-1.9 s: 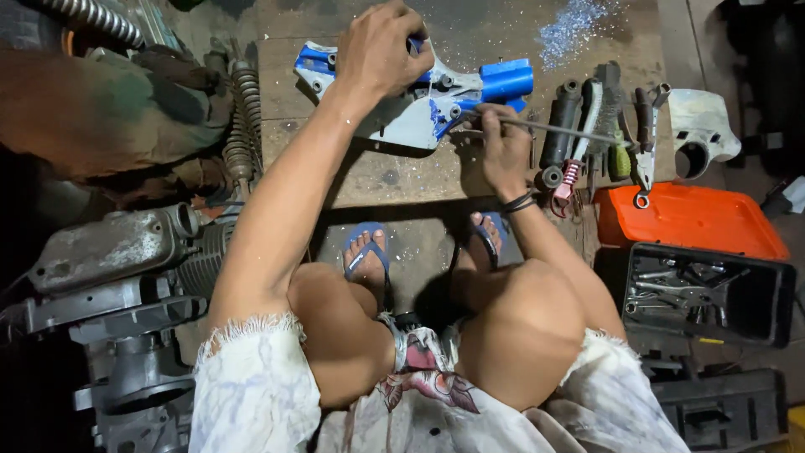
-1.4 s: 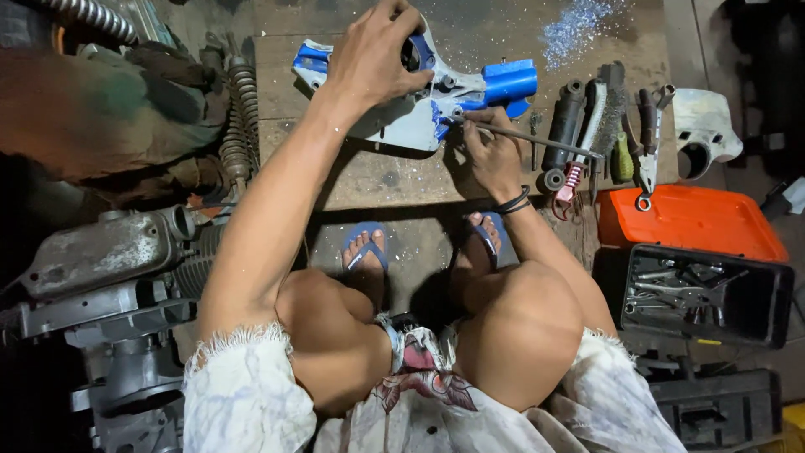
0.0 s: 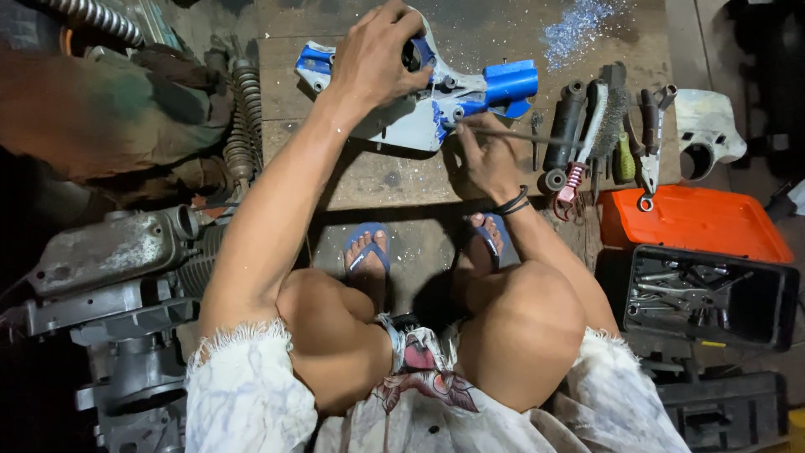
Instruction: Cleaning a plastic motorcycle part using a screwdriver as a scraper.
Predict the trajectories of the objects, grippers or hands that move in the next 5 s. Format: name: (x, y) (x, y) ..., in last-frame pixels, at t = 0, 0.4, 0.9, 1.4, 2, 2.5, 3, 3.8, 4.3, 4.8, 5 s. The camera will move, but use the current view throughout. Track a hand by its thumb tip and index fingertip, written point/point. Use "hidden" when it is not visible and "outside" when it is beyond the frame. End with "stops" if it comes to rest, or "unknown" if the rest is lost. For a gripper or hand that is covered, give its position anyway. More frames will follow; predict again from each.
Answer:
long metal screwdriver: (518, 136) (528, 140) (499, 172) (483, 189) (473, 188) (471, 185) (471, 195) (471, 190) stops
right hand: (461, 127)/(459, 127) (468, 121)/(466, 121) (453, 132)/(456, 131) (446, 142)/(459, 150) (438, 142)/(452, 140) (447, 143)/(449, 138) (445, 136)/(450, 134) (444, 131)/(453, 132) (445, 139)/(451, 135) stops

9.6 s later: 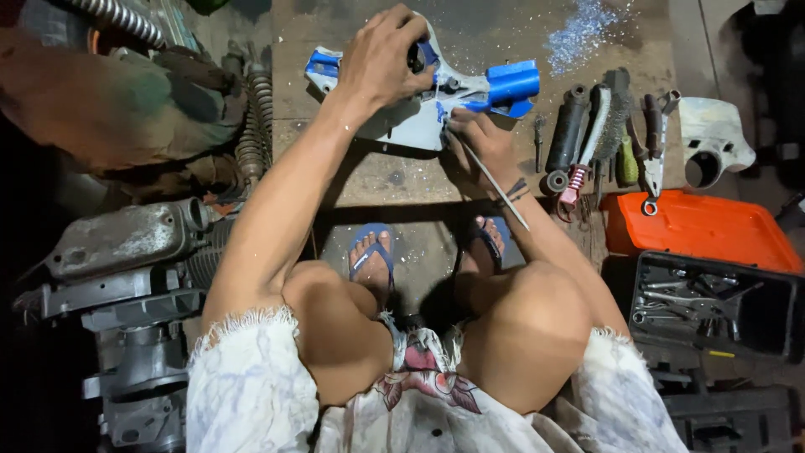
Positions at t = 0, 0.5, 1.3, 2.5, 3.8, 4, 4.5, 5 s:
long metal screwdriver: (488, 176) (508, 114) (464, 145) (456, 134) (453, 132) (456, 134) (516, 164) (519, 150)
right hand: (451, 135)/(453, 124) (530, 98)/(514, 85) (450, 139)/(447, 130) (449, 135)/(461, 138) (448, 125)/(456, 123) (449, 133)/(460, 135) (462, 122)/(459, 116) (462, 121)/(459, 115)

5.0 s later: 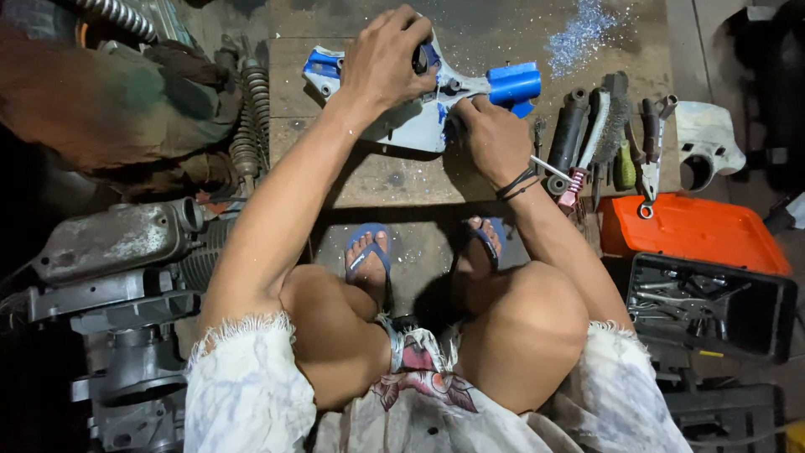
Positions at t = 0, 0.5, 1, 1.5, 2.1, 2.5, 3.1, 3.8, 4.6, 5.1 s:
long metal screwdriver: (522, 151) (521, 152) (519, 157) (511, 161) (519, 152) (513, 158) (519, 151) (518, 153) (510, 164) (516, 153)

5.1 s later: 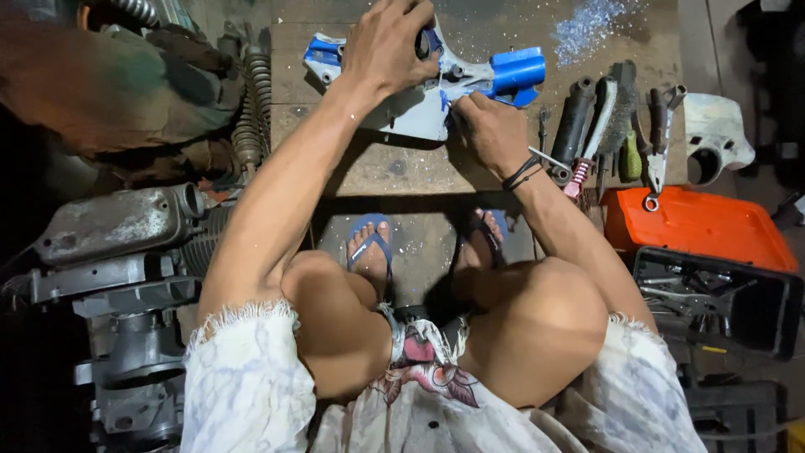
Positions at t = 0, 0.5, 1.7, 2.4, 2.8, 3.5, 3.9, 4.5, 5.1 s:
long metal screwdriver: (518, 142) (513, 147) (503, 104) (532, 52) (495, 96) (488, 124) (504, 94) (499, 117) (495, 120)
right hand: (456, 116)/(465, 112) (460, 113)/(464, 107) (473, 102)/(468, 101) (456, 103)/(474, 98) (459, 90)/(464, 92) (476, 117)/(476, 110) (511, 95)/(513, 89) (504, 119)/(504, 111) (487, 122)/(497, 118)

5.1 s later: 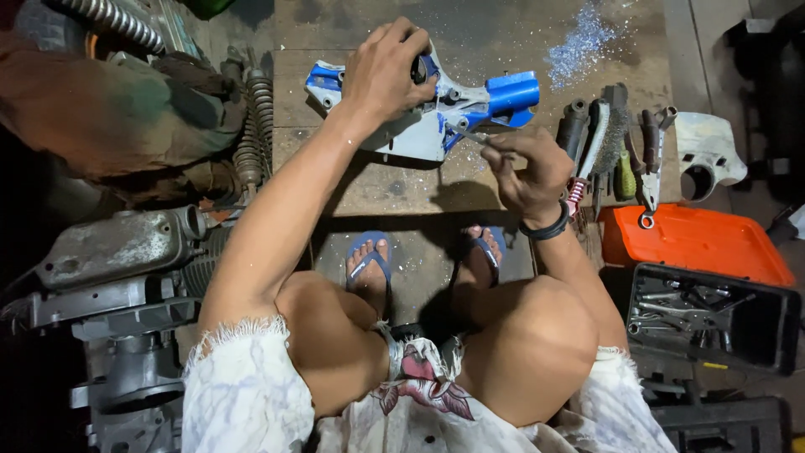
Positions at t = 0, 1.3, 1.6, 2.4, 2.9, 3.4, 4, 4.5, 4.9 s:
long metal screwdriver: (496, 146) (495, 134) (538, 148) (484, 142) (465, 155) (459, 153) stops
right hand: (487, 148)/(497, 143) (488, 124)/(496, 126) (497, 122)/(487, 120) (486, 152)/(473, 116) (458, 161)/(452, 136) (457, 159)/(452, 133) (448, 139)/(444, 109) (455, 156)/(449, 132) (455, 154)/(450, 133)

